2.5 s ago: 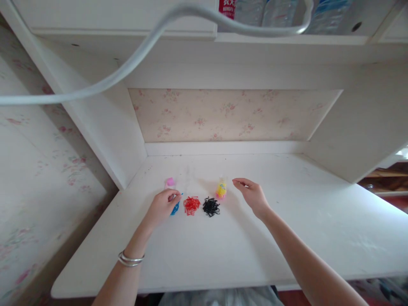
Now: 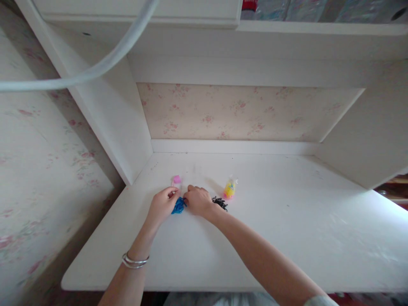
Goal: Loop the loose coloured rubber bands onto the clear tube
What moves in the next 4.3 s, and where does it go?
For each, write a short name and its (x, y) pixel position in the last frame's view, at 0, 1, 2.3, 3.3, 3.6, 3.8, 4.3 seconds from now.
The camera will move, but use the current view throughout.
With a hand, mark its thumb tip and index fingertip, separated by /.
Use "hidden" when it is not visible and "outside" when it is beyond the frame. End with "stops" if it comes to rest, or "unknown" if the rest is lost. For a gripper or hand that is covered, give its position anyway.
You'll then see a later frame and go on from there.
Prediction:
small clear tube with coloured bands: (230, 189) (230, 189) (230, 189) (230, 189) (230, 189) (230, 189) (221, 179)
blue rubber band: hidden hidden (196, 185) (238, 180) hidden hidden hidden
left hand: (179, 192)/(180, 193) (175, 198)/(173, 202) (194, 180)/(194, 181) (236, 175)/(237, 176) (218, 174)/(218, 177) (192, 183)/(193, 185) (171, 214)/(174, 213)
right hand: (186, 200)/(187, 201) (194, 192)/(191, 195) (250, 188)/(245, 191) (250, 204)/(244, 207) (242, 205)/(243, 193) (232, 198)/(237, 182) (216, 183)/(221, 179)

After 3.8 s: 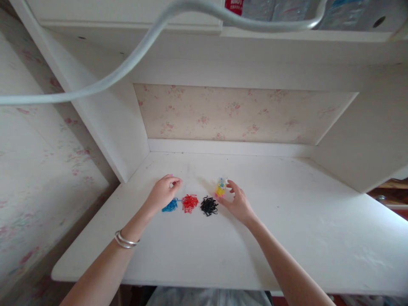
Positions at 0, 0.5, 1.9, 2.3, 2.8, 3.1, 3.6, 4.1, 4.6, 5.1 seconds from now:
small clear tube with coloured bands: (221, 187) (211, 179) (196, 179) stops
left hand: (181, 181)/(182, 184) (159, 211)/(162, 210) (189, 164)/(190, 165) (194, 166)/(197, 168) (172, 184)/(174, 187) (161, 188)/(164, 191) (157, 190)/(160, 194) (161, 221)/(161, 218) (163, 214)/(163, 217) (166, 200)/(166, 206)
right hand: (220, 198)/(227, 182) (206, 182)/(211, 179) (212, 202)/(211, 197) (213, 203)/(212, 198) (191, 201)/(187, 202) (177, 200)/(179, 202) (175, 191)/(173, 196) (197, 163)/(199, 163) (195, 167)/(195, 167) (213, 176)/(213, 176)

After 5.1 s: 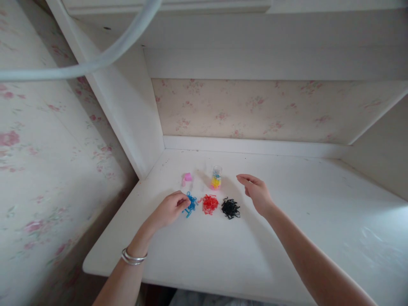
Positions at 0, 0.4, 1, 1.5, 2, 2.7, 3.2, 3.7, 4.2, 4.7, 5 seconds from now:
blue rubber band: (190, 202) (205, 180) (222, 168) hidden hidden hidden hidden hidden hidden hidden hidden
blue rubber band: hidden hidden hidden hidden hidden hidden hidden hidden (190, 193) (220, 168) (220, 170)
left hand: (190, 201)/(189, 207) (207, 174)/(205, 180) (223, 162)/(221, 163) (197, 176)/(197, 179) (182, 182)/(183, 185) (185, 191)/(185, 198) (180, 212)/(178, 209) (179, 211)/(180, 210) (189, 195)/(188, 200) (217, 165)/(216, 167) (218, 165)/(217, 168)
right hand: (239, 177)/(237, 177) (257, 194)/(252, 195) (255, 198)/(250, 198) (249, 198)/(245, 199) (189, 220)/(192, 220) (219, 171)/(217, 176) (219, 164)/(218, 168) (228, 169)/(227, 173) (253, 201)/(249, 202) (254, 205)/(249, 210) (254, 205)/(248, 210)

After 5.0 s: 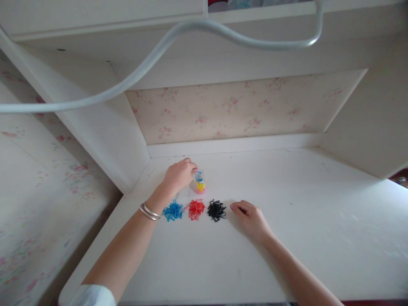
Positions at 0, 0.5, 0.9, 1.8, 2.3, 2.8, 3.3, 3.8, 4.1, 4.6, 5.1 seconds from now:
blue rubber band: hidden hidden hidden (186, 196) (196, 171) hidden hidden hidden hidden hidden hidden
blue rubber band: hidden hidden hidden hidden hidden hidden (163, 207) (185, 181) (198, 172) hidden hidden
left hand: (196, 170)/(196, 173) (179, 181)/(181, 182) (168, 196)/(171, 199) (162, 227)/(162, 225) (164, 220)/(164, 221) (165, 220)/(165, 217) (162, 208)/(164, 212) (182, 183)/(183, 184) (194, 171)/(195, 173) (194, 169)/(196, 171) (174, 192)/(177, 193)
right hand: (234, 205)/(230, 210) (232, 205)/(230, 210) (190, 216)/(188, 218) (191, 195)/(190, 198) (202, 170)/(202, 172) (199, 171)/(198, 172) (216, 184)/(215, 186) (230, 199)/(227, 201) (231, 200)/(227, 202) (232, 200)/(228, 202) (216, 204)/(213, 207)

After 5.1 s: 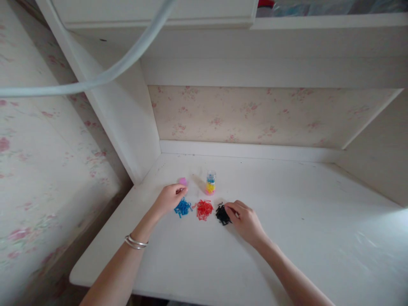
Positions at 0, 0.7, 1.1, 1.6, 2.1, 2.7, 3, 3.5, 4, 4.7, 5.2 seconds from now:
blue rubber band: hidden hidden (190, 201) (216, 172) (209, 170) (210, 173) hidden hidden hidden hidden hidden
blue rubber band: hidden hidden hidden hidden hidden hidden hidden (186, 191) (213, 172) hidden hidden
left hand: (188, 189)/(189, 191) (180, 195)/(181, 199) (179, 195)/(180, 202) (185, 210)/(185, 209) (183, 208)/(184, 209) (183, 200)/(184, 203) (182, 198)/(184, 200) (184, 187)/(184, 189) (211, 168)/(210, 170) (188, 179)/(188, 184) (179, 188)/(177, 198)
right hand: (228, 207)/(224, 209) (191, 207)/(193, 210) (195, 202)/(196, 206) (222, 170)/(220, 173) (216, 168)/(216, 170) (218, 170)/(216, 173) (216, 170)/(214, 173) (242, 197)/(238, 198) (253, 207)/(247, 208) (246, 210)/(239, 212) (186, 218)/(189, 217)

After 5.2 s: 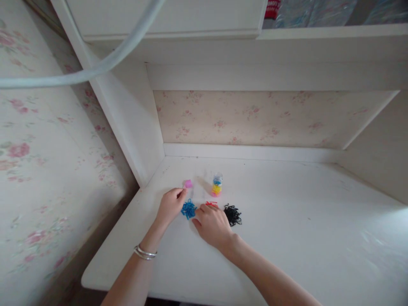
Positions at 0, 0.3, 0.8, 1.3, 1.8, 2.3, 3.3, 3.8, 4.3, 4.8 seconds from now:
blue rubber band: hidden hidden hidden (180, 207) (180, 206) (185, 198) (222, 176) hidden hidden hidden
left hand: (187, 190)/(185, 200) (187, 190)/(185, 201) (186, 200)/(186, 204) (182, 211)/(183, 210) (181, 208)/(182, 209) (184, 197)/(185, 200) (222, 172)/(221, 173) (207, 176)/(207, 178) (189, 193)/(190, 197) (190, 208)/(187, 210)
right hand: (196, 219)/(198, 218) (195, 212)/(195, 216) (213, 202)/(209, 207) (229, 174)/(224, 173) (222, 173)/(218, 172) (243, 192)/(238, 193) (259, 213)/(252, 214) (258, 212)/(251, 213) (206, 220)/(205, 219) (198, 212)/(199, 216)

